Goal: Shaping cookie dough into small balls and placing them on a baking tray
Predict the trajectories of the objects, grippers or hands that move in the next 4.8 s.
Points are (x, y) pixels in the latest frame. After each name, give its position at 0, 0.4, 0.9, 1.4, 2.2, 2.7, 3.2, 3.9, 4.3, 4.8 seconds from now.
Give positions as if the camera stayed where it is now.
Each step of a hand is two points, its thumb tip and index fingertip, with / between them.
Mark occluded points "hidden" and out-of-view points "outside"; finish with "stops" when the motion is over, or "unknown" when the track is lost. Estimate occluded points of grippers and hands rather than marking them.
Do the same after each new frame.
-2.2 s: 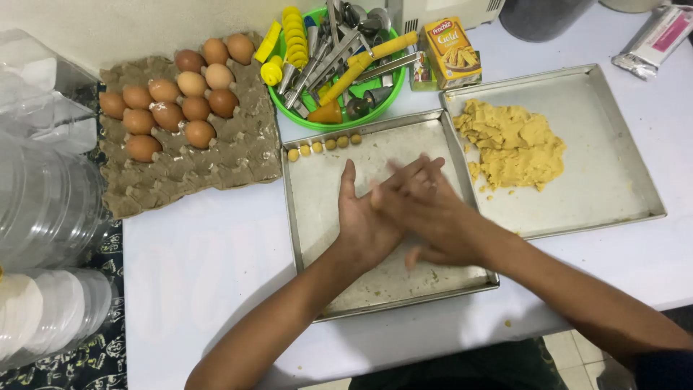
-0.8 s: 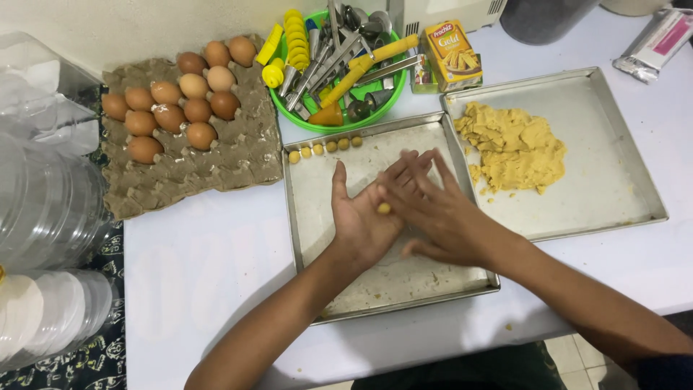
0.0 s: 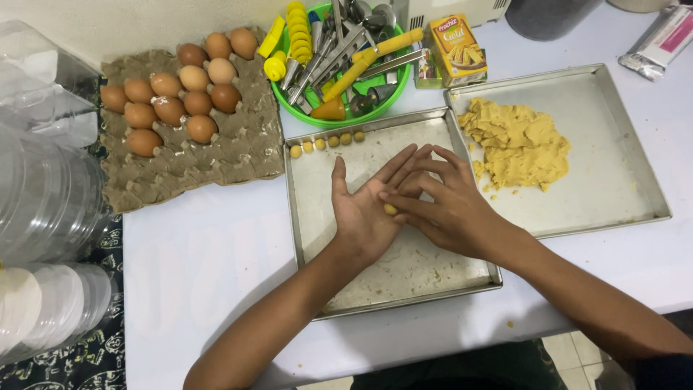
small yellow dough ball: (390, 209) (391, 210) (386, 207) (383, 212) (381, 214) (390, 200) (380, 168) (370, 135) stops
left hand: (336, 158)/(415, 145) (335, 157)/(414, 144) (336, 159)/(415, 146) (336, 158)/(418, 145) (339, 158)/(418, 146) (342, 155)/(419, 147) (341, 163)/(379, 156) (334, 161)/(370, 155) stops
right hand: (393, 218)/(385, 198) (394, 216)/(389, 204) (388, 221)/(385, 193) (390, 212)/(382, 207) (387, 216)/(382, 208) (399, 203)/(394, 194) (382, 133)/(386, 124) (369, 134)/(380, 133) (402, 126)/(396, 119) (495, 126)/(500, 102)

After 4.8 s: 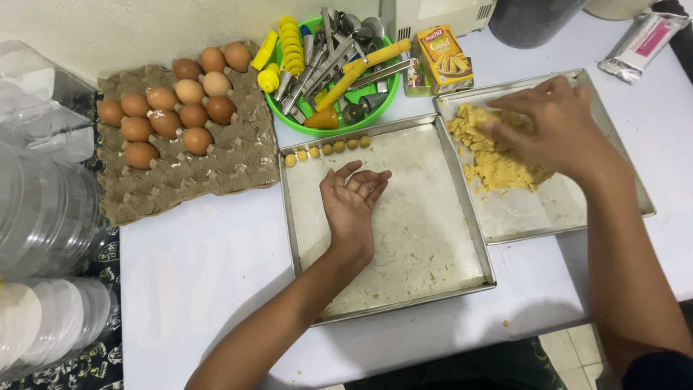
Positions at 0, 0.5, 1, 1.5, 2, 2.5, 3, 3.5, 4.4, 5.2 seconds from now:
small yellow dough ball: hidden hidden hidden hidden hidden (494, 122) (502, 120) (515, 112) (534, 103) hidden
left hand: (330, 173)/(360, 165) (331, 174)/(358, 164) (331, 173)/(360, 164) (332, 172)/(362, 163) (333, 172)/(363, 164) (334, 171)/(363, 164) (334, 172)/(363, 165) (335, 171)/(364, 165) (337, 171)/(366, 165) (368, 168)/(420, 173)
right hand: (484, 132)/(488, 109) (469, 132)/(477, 108) (477, 127)/(483, 120) (478, 125)/(490, 116) (497, 135)/(489, 120) (494, 129)/(507, 118) (508, 120)/(505, 121) (503, 118)/(518, 115) (516, 109)/(538, 106) (390, 208)/(385, 203)

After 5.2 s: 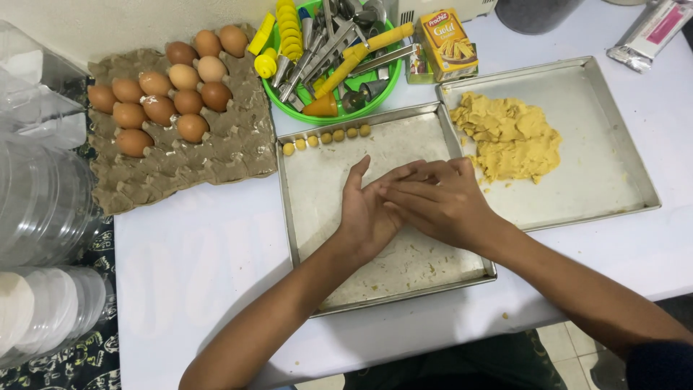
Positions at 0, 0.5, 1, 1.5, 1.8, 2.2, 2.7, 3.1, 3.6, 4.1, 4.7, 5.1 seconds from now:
left hand: (368, 158)/(422, 164) (365, 162)/(408, 158) (361, 162)/(414, 162) (360, 157)/(412, 159) (359, 157)/(411, 159) (359, 158)/(412, 160) (357, 159)/(415, 159) (358, 164)/(415, 165) (356, 162)/(419, 163) (353, 157)/(422, 157) (336, 159)/(412, 154) (333, 157)/(410, 148)
right hand: (390, 199)/(385, 193) (411, 196)/(403, 190) (405, 193)/(398, 192) (514, 106)/(530, 88) (519, 113)/(525, 110) (538, 103)/(542, 102) (412, 187)/(414, 178) (398, 193)/(392, 178) (393, 207)/(388, 193) (398, 200)/(389, 205) (385, 260)/(371, 218) (401, 256)/(380, 219)

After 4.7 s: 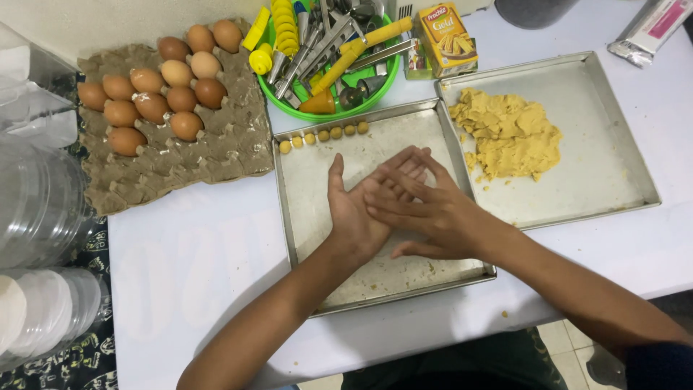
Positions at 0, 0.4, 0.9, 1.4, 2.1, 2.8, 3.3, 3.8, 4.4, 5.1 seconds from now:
small yellow dough ball: hidden hidden (391, 182) hidden hidden hidden hidden (389, 186) (383, 208) (391, 204)
left hand: (332, 154)/(410, 148) (330, 152)/(408, 143) (340, 151)/(423, 149) (335, 155)/(417, 153) (332, 155)/(416, 149) (339, 153)/(421, 150) (339, 153)/(417, 152) (339, 154)/(416, 152) (344, 156)/(418, 155) (349, 158)/(419, 158)
right hand: (383, 256)/(368, 214) (399, 252)/(377, 215) (404, 224)/(388, 176) (393, 262)/(368, 210) (401, 259)/(376, 207) (405, 258)/(373, 204) (468, 268)/(392, 217) (440, 244)/(392, 181) (393, 219)/(386, 185) (397, 212)/(395, 196)

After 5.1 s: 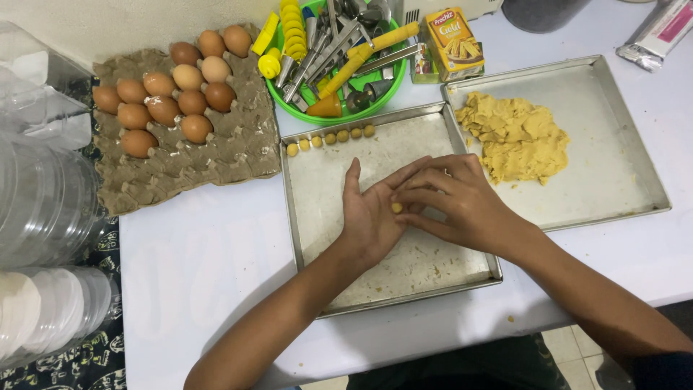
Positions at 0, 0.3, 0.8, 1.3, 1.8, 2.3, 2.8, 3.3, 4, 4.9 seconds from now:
small yellow dough ball: (396, 207) (397, 205) (395, 205) (394, 206) (394, 206) (395, 206) (395, 134) (378, 126) (379, 127) hidden
left hand: (354, 161)/(424, 162) (355, 162)/(423, 163) (354, 161)/(425, 163) (351, 159)/(427, 162) (353, 160)/(426, 163) (352, 161)/(425, 164) (346, 156)/(411, 156) stops
right hand: (402, 215)/(400, 199) (401, 214)/(400, 197) (397, 212)/(396, 197) (395, 210)/(396, 200) (394, 211)/(398, 201) (395, 211)/(399, 199) (400, 145)/(398, 125) (379, 130)/(385, 122) (382, 125)/(382, 123) (527, 102)/(523, 107)

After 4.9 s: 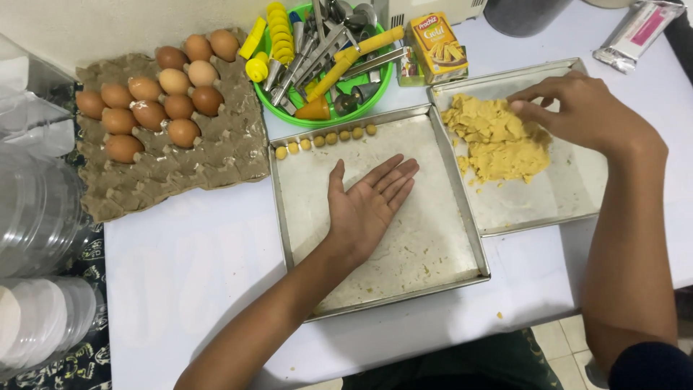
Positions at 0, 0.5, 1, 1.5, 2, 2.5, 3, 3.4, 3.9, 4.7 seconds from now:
small lump of yellow dough: hidden hidden (520, 117) (525, 102) (395, 185) (376, 201) stops
right hand: (513, 106)/(509, 111) (512, 129)/(517, 111) (514, 131)/(520, 119) (516, 114)/(527, 104) (404, 190)/(399, 173) (411, 177)/(409, 174) (514, 116)/(516, 112) (524, 129)/(522, 115) (530, 124)/(535, 115) (464, 133)/(453, 120)

